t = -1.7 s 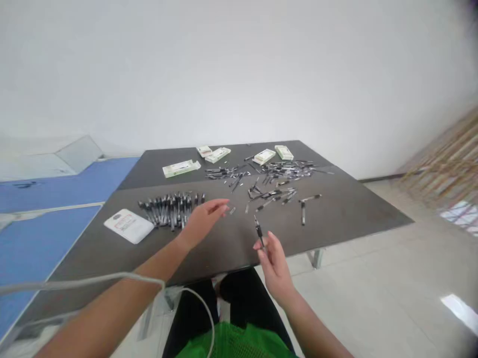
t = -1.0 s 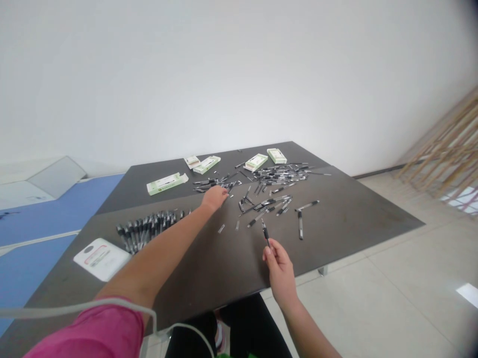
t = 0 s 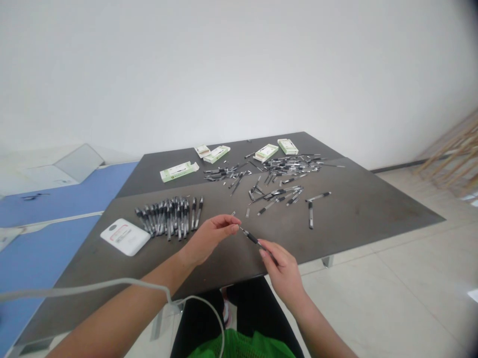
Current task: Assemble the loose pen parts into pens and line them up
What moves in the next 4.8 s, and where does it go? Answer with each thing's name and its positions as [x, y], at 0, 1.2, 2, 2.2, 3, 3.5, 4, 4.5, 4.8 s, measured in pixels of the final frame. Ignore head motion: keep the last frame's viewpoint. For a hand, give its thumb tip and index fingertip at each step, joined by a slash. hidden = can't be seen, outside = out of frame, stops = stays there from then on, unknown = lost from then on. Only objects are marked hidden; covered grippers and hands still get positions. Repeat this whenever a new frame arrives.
clear pen with black grip: [256, 242] [247, 251] [271, 233] [278, 229] [276, 223] [274, 223] [248, 242] [241, 244] [238, 238]
clear pen cap with black clip: hidden hidden hidden hidden [221, 178] [230, 185] [230, 219] stops
small silver pen tip: [240, 227] [237, 233] [266, 218] [273, 215] [270, 211] [266, 210] [237, 228] hidden hidden
left hand: [239, 229]/[240, 224] [239, 234]/[245, 237] [224, 206]/[225, 202] [218, 194]/[219, 193] [224, 178]/[222, 181] [228, 184]/[234, 185] [228, 218]/[233, 219] [233, 228]/[236, 219] [228, 222]/[234, 211]
right hand: [263, 252]/[255, 243] [252, 257]/[243, 262] [274, 242]/[266, 244] [282, 237]/[272, 238] [279, 232]/[274, 229] [276, 233]/[272, 229] [255, 252]/[247, 247] [249, 253]/[240, 248] [245, 245]/[236, 241]

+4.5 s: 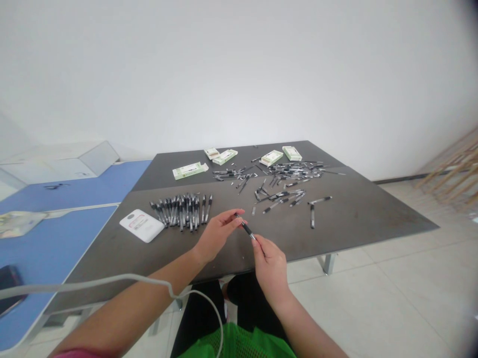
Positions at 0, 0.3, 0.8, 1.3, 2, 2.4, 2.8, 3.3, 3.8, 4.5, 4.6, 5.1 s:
clear pen with black grip: [250, 234] [247, 228] [224, 219] [207, 208] [207, 208] hidden hidden hidden hidden hidden hidden hidden
clear pen barrel with black grip: [312, 216] [312, 216] [312, 216] [312, 216] [303, 214] [297, 221] [297, 219] [297, 218] [269, 226] [265, 247] stops
thin ink refill: hidden hidden hidden hidden hidden [244, 181] [260, 189] [242, 208] [252, 214] [232, 202] [234, 204] [237, 208]
clear pen cap with black clip: [238, 217] [239, 215] [219, 211] hidden hidden hidden hidden hidden hidden hidden hidden hidden
left hand: [243, 220]/[245, 213] [239, 214]/[243, 205] [184, 206]/[189, 201] [191, 211]/[196, 207] [193, 213]/[198, 209] [235, 197]/[237, 197] [257, 203]/[255, 205] [246, 204]/[244, 208] [251, 214]/[249, 211] [228, 193]/[233, 197] [230, 196]/[235, 199] [237, 199]/[240, 203]
right hand: [257, 243]/[248, 240] [252, 236]/[244, 233] [226, 224]/[220, 225] [241, 219]/[238, 217] [304, 217]/[304, 222] [293, 225]/[292, 233] [293, 224]/[292, 232] [294, 220]/[291, 224] [267, 231]/[271, 239] [264, 256]/[263, 263] stops

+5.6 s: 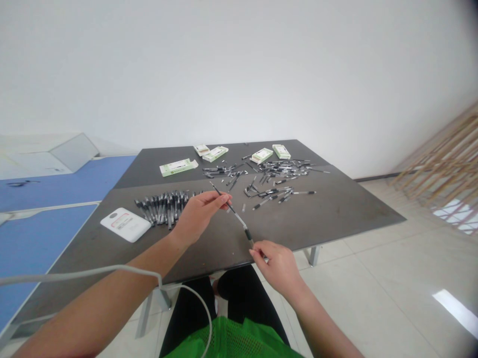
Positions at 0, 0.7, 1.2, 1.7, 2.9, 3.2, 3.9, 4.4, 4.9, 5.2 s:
clear pen barrel with black grip: [255, 245] [267, 227] [265, 216] [261, 222] [238, 243] [237, 243] [232, 245] [260, 218] [279, 215] [279, 216]
small silver pen tip: hidden hidden [223, 183] [234, 189] [225, 229] [225, 225] [223, 223] [256, 203] [279, 202] [278, 204]
left hand: [229, 196]/[232, 201] [230, 203]/[232, 198] [224, 181]/[222, 179] [235, 191]/[235, 190] [228, 230]/[229, 230] [228, 228]/[230, 228] [224, 224]/[227, 224] [199, 195]/[201, 191] [226, 177]/[228, 177] [248, 193]/[251, 194]
right hand: [253, 251]/[256, 259] [266, 235]/[260, 229] [265, 224]/[262, 218] [264, 230]/[258, 224] [243, 252]/[240, 245] [241, 251]/[237, 247] [233, 246]/[227, 254] [259, 222]/[255, 223] [277, 221]/[273, 220] [276, 222]/[272, 221]

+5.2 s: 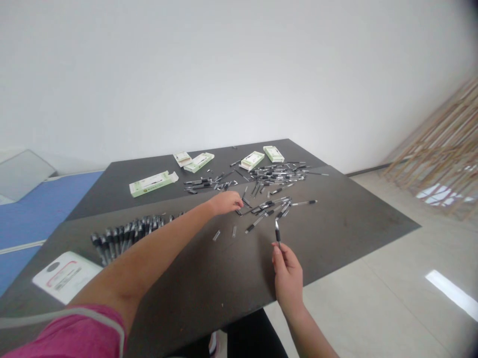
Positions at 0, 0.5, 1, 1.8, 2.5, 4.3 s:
clear pen barrel with black grip: [279, 241] [281, 250] hidden hidden [164, 318] [130, 321]
clear pen cap with black clip: [243, 202] [235, 202] [213, 246] [204, 289] [185, 254] [176, 250]
small silver pen tip: [276, 224] [271, 224] [228, 253] hidden hidden hidden
left hand: [240, 209]/[243, 210] [237, 203]/[239, 200] [215, 243]/[219, 234] [215, 281]/[213, 263] [158, 240]/[166, 228] [160, 249]/[168, 239]
right hand: [276, 250]/[271, 246] [274, 250]/[269, 245] [247, 286]/[238, 280] [235, 301]/[225, 297] [206, 274]/[203, 262] [230, 185]/[232, 187]

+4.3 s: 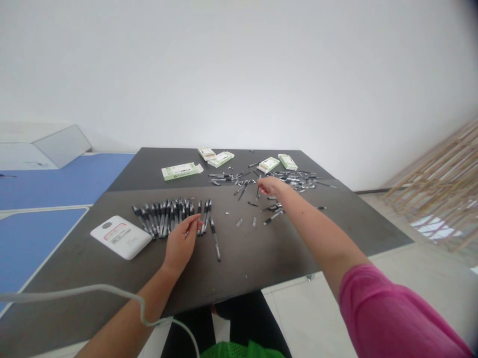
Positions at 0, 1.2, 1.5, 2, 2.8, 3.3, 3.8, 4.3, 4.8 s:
clear pen barrel with black grip: [273, 217] [273, 217] [271, 216] [257, 249] [255, 262] [256, 264] [257, 263] [261, 245] [262, 248]
thin ink refill: [258, 190] [213, 223] [211, 229] [210, 228] [219, 235] [221, 236] [242, 243] hidden hidden
small silver pen tip: [227, 213] [227, 213] [227, 213] [227, 213] [227, 213] [227, 213] [227, 213] [228, 210] [245, 220]
left hand: [197, 223]/[200, 217] [210, 221]/[213, 222] [208, 227]/[210, 228] [208, 228]/[211, 233] [217, 233]/[219, 239] [223, 235]/[223, 241] [247, 257]/[250, 249] [228, 213]/[228, 217] [244, 218]/[245, 219]
right hand: [253, 181]/[253, 184] [275, 218]/[269, 215] [275, 220]/[270, 220] [258, 252]/[258, 257] [256, 265]/[256, 271] [256, 266]/[256, 272] [255, 266]/[253, 270] [260, 249]/[257, 247] [263, 254]/[258, 251]

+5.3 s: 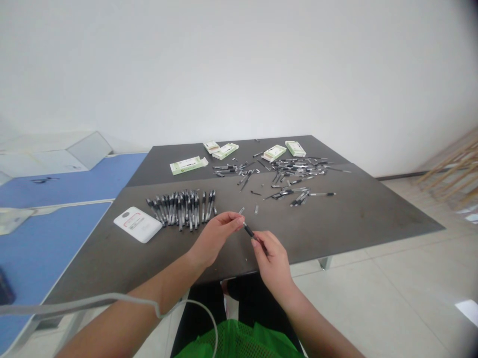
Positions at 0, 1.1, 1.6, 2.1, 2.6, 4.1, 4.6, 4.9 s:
clear pen barrel with black grip: [254, 237] [251, 250] [250, 242] [283, 224] [297, 225] [277, 243] [264, 251] [255, 246]
clear pen cap with black clip: hidden hidden hidden hidden [236, 169] [247, 230] [249, 244] [242, 238]
small silver pen tip: [243, 222] [245, 225] [245, 226] [282, 209] [298, 211] [261, 234] hidden hidden
left hand: [245, 220]/[243, 221] [247, 224]/[253, 231] [247, 225]/[252, 232] [235, 181]/[235, 178] [239, 172]/[240, 172] [244, 227]/[245, 224] [248, 245]/[252, 242] [241, 239]/[245, 236]
right hand: [255, 242]/[249, 238] [249, 243]/[242, 248] [247, 244]/[244, 245] [281, 226]/[275, 224] [294, 227]/[290, 223] [280, 249]/[270, 238] [269, 257]/[259, 246] [257, 249]/[246, 242]

